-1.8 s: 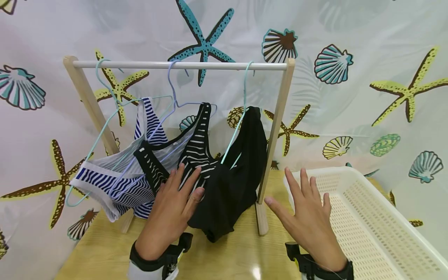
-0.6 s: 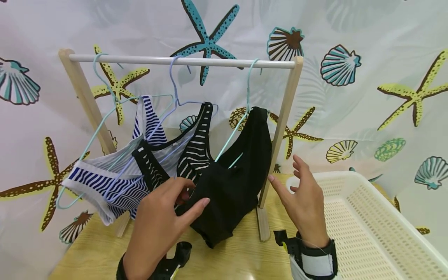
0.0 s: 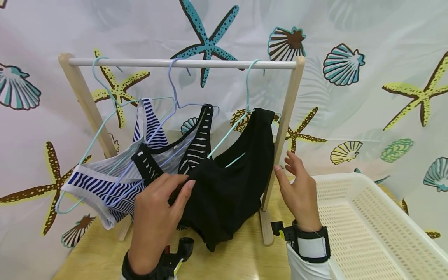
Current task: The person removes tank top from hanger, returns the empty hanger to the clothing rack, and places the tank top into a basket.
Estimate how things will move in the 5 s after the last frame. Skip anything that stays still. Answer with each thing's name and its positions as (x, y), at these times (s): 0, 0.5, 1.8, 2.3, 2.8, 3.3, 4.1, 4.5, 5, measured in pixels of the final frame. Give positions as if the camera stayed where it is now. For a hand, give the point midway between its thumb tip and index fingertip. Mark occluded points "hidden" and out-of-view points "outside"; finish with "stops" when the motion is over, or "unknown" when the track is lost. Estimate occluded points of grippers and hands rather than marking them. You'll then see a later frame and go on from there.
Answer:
plain black tank top: (231, 187) (235, 186) (234, 182) (239, 181) (237, 180) (233, 182) (229, 181) stops
mint green wire hanger: (240, 128) (243, 129) (235, 128) (241, 127) (239, 128) (234, 128) (228, 128) stops
left hand: (195, 179) (207, 174) (195, 163) (208, 161) (205, 163) (197, 163) (192, 163) stops
right hand: (281, 158) (274, 157) stops

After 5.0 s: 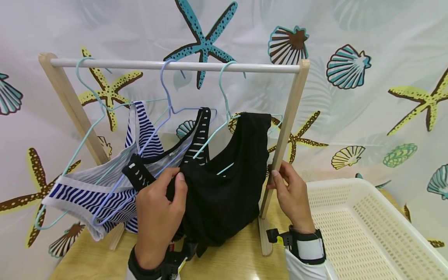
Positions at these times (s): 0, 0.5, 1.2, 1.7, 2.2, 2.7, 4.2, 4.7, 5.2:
plain black tank top: (225, 191) (225, 190) (225, 190) (226, 190) (226, 190) (225, 190) (218, 182) (213, 183) (209, 188)
mint green wire hanger: (225, 132) (225, 132) (226, 132) (226, 132) (226, 132) (225, 132) (213, 122) (203, 125) (186, 138)
left hand: (185, 172) (185, 171) (185, 172) (186, 172) (186, 172) (186, 172) (171, 170) (154, 177) (125, 195)

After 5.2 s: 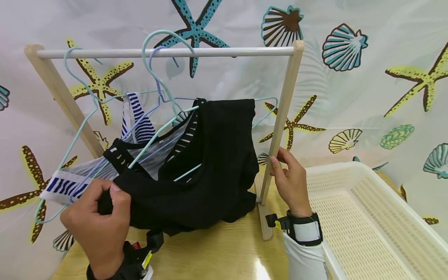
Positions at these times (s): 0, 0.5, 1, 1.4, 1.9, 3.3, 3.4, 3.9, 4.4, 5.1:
plain black tank top: (204, 179) (199, 186) (196, 193) (204, 206) (210, 229) (225, 250) (226, 247) (230, 254) (232, 250) (231, 248)
mint green wire hanger: (179, 130) (169, 140) (168, 149) (187, 157) (196, 176) (218, 201) (219, 198) (213, 211) (215, 201) (230, 184)
left hand: (121, 189) (104, 202) (95, 211) (102, 222) (101, 241) (134, 232) (139, 228) (157, 226) (163, 212) (151, 206)
right hand: (270, 153) (271, 153) (280, 153) (292, 159) (311, 172) (334, 212) (334, 212) (310, 223) (304, 208) (319, 201)

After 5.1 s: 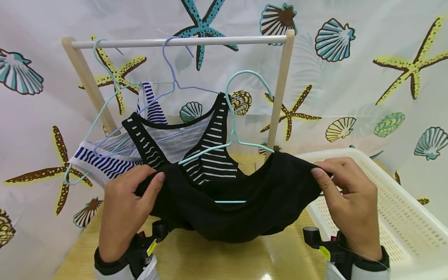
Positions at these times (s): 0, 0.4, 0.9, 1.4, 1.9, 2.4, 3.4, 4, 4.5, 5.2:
plain black tank top: (234, 208) (236, 208) (237, 207) (238, 203) (237, 201) (235, 204) (236, 197) (236, 196) (238, 195) (241, 195)
mint green wire hanger: (234, 156) (230, 157) (230, 155) (223, 153) (222, 150) (230, 157) (222, 153) (218, 149) (218, 147) (213, 144)
left hand: (165, 174) (162, 176) (169, 172) (162, 167) (159, 167) (165, 168) (157, 168) (153, 167) stops
right hand: (311, 169) (312, 167) (317, 160) (327, 156) (325, 155) (308, 161) (331, 153) (337, 153) (341, 153) (344, 154)

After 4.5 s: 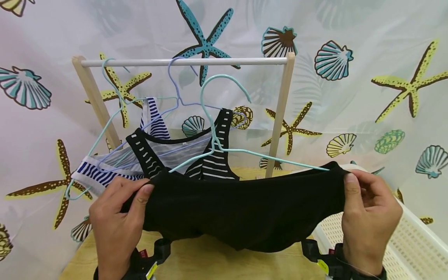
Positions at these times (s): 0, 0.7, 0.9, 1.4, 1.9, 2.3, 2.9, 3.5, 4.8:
mint green wire hanger: (220, 162) (216, 158) (216, 158) (210, 149) (218, 149) (226, 150) (229, 152) stops
left hand: (155, 181) (153, 180) (152, 180) (149, 178) (159, 176) (164, 177) (167, 176) (169, 176) (171, 175)
right hand: (343, 170) (346, 171) (343, 170) (343, 169) (339, 169) (332, 171) (325, 172) (320, 173) (307, 178)

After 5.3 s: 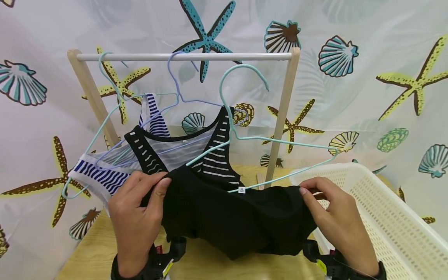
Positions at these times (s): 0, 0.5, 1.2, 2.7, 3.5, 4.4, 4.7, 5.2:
plain black tank top: (234, 216) (229, 217) (223, 217) (222, 219) (219, 220) stops
right hand: (297, 187) (289, 190) (278, 192) (269, 194) stops

